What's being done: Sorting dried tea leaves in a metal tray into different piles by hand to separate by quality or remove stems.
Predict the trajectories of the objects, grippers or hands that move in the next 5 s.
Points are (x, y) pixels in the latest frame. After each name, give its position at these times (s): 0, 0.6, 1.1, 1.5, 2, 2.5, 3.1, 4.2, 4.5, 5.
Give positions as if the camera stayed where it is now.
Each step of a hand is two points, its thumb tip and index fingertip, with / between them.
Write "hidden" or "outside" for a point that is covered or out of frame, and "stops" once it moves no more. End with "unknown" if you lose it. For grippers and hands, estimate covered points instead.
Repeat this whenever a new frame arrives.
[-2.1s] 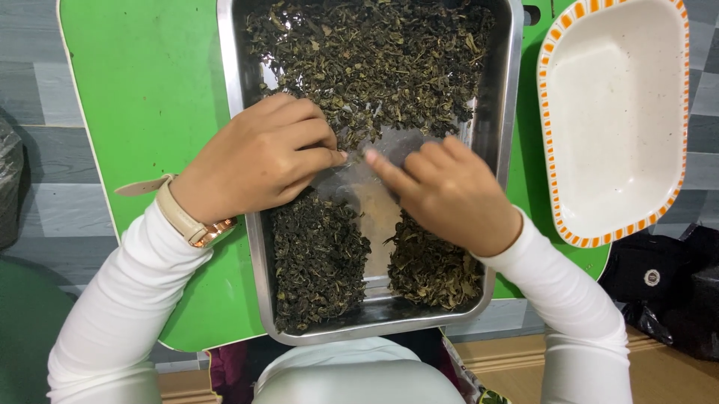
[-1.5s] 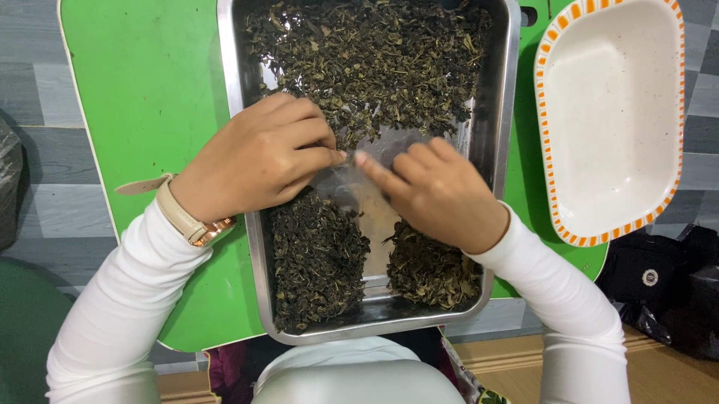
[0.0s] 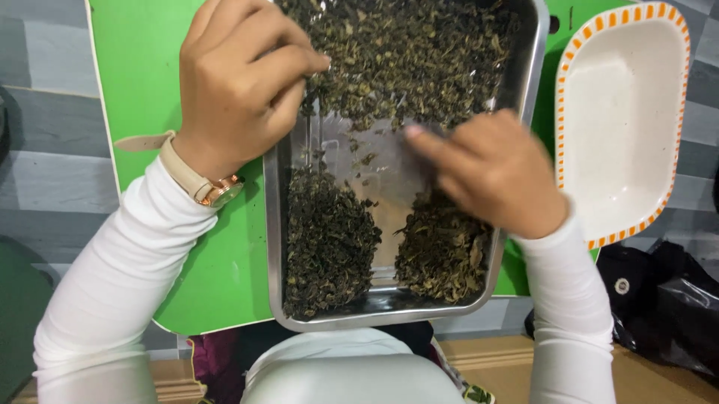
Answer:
small olive tea leaf piece: (367, 158) (367, 158) (367, 158) (367, 158) (351, 147) (401, 159) hidden hidden hidden hidden
left hand: (298, 43)/(319, 66) (271, 78)/(332, 90) (355, 145)/(351, 151) (349, 160)/(354, 160) (351, 103)/(332, 117) (347, 102)/(336, 118) (341, 152)/(350, 150) (326, 134)/(335, 141) (321, 128)/(337, 128) (328, 127)/(351, 124)
right hand: (444, 149)/(411, 131) (535, 179)/(507, 150) (531, 183)/(502, 158) (488, 161)/(447, 146) (358, 188)/(346, 165) (404, 183)/(395, 171) (410, 176)/(419, 180) (371, 138)/(357, 126) (371, 139)/(357, 127) (378, 170)/(359, 156)

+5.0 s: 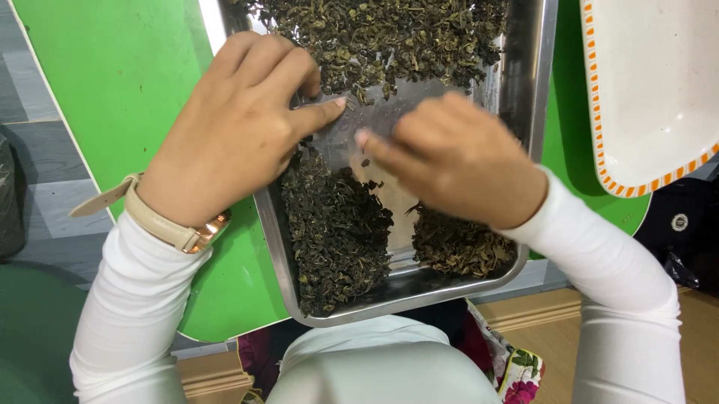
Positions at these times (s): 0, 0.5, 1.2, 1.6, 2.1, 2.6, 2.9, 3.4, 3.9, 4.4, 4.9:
pinch of dried tea leaves: hidden (355, 106) (355, 106) (348, 109) (408, 147) hidden hidden hidden hidden hidden hidden
left hand: (315, 111)/(341, 102) (331, 100)/(337, 102) (334, 103)/(333, 107) (330, 103)/(328, 109) (328, 103)/(334, 106) (319, 106)/(330, 107) (319, 108)/(332, 107) (315, 111)/(328, 107) (315, 112)/(330, 109) (321, 133)/(349, 105) (322, 120)/(344, 100)
right hand: (382, 148)/(355, 138) (385, 107)/(374, 102) (374, 108)/(374, 107) (365, 132)/(351, 118) (407, 167)/(403, 160) (395, 186)/(371, 174) (398, 176)/(390, 167) (361, 171)/(344, 153) (406, 179)/(403, 169) (395, 115)/(403, 117) (390, 133)/(348, 124)

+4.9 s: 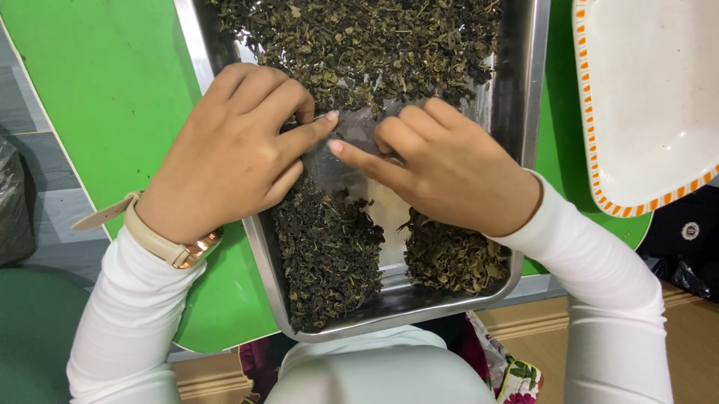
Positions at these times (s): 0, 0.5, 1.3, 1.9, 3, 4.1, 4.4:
left hand: (309, 141)/(330, 120) (306, 135)/(316, 134) (306, 112)/(315, 122) (306, 99)/(303, 118) (300, 106)/(310, 120) stops
right hand: (378, 152)/(332, 147) (373, 163)/(327, 148) (388, 121)/(335, 119) (427, 176)/(392, 173) (439, 160)/(411, 162) (417, 137)/(383, 119) (413, 127)/(370, 111)

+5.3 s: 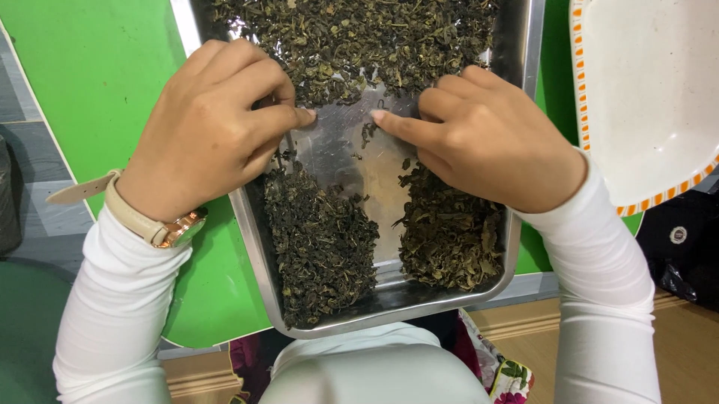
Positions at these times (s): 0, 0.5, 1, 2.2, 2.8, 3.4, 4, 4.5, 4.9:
left hand: (289, 101)/(308, 113) (289, 101)/(308, 115) (287, 102)/(306, 113) (291, 105)/(306, 112) (283, 102)/(303, 114) (288, 122)/(312, 122) (293, 121)/(315, 112) (290, 112)/(311, 112) (290, 113)/(312, 111)
right hand: (413, 131)/(379, 118) (439, 135)/(387, 110) (434, 129)/(384, 99) (406, 170)/(343, 158) (392, 126)/(343, 109) (389, 128)/(339, 111) (372, 124)/(330, 119) (370, 126)/(340, 123) (415, 160)/(391, 149)

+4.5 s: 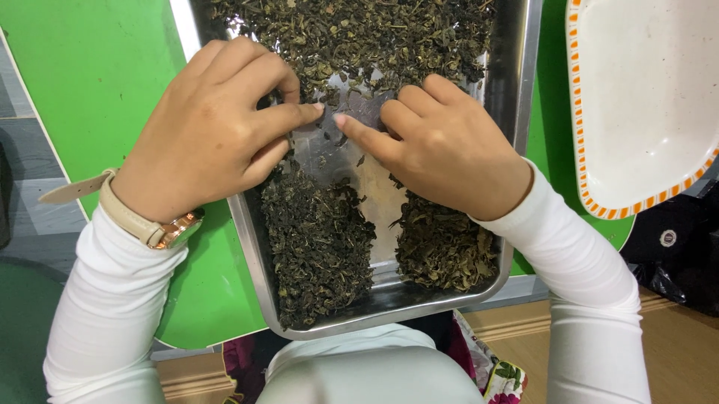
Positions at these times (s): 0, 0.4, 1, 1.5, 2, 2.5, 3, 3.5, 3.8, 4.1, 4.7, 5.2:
left hand: (293, 111)/(314, 111) (293, 112)/(315, 110) (319, 139)/(327, 95) (330, 178)/(338, 151) (304, 120)/(305, 117) (309, 122)/(299, 116) (310, 126)/(302, 116) (310, 123)/(298, 117) (310, 122)/(295, 116) stops
right hand: (372, 126)/(343, 123) (417, 160)/(393, 149) (413, 144)/(371, 122) (425, 143)/(384, 119) (403, 197)/(348, 162) (416, 240)/(379, 199) (424, 222)/(387, 183) (433, 180)/(401, 151) (459, 126)/(405, 101) (444, 139)/(398, 122) (410, 203)/(372, 165) (417, 125)/(374, 89)

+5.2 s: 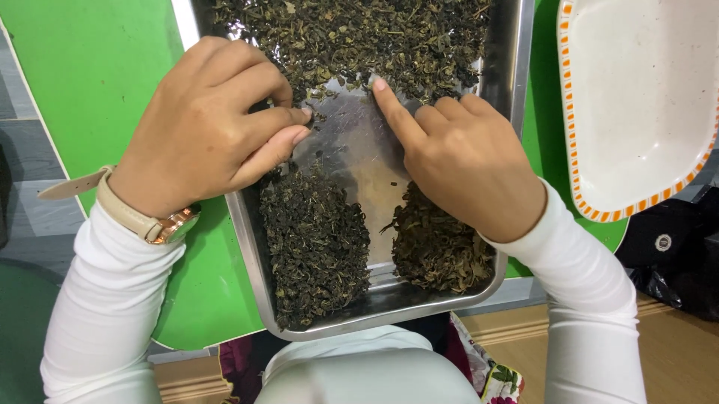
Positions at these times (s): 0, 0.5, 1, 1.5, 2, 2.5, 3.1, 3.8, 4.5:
right hand: (418, 128)/(376, 93) (391, 161)/(360, 134) (390, 180)/(338, 153) (400, 182)/(356, 162) (451, 154)/(418, 141) (466, 115)/(422, 65) (412, 137)/(370, 121) (389, 175)/(358, 138) (389, 190)/(351, 160)

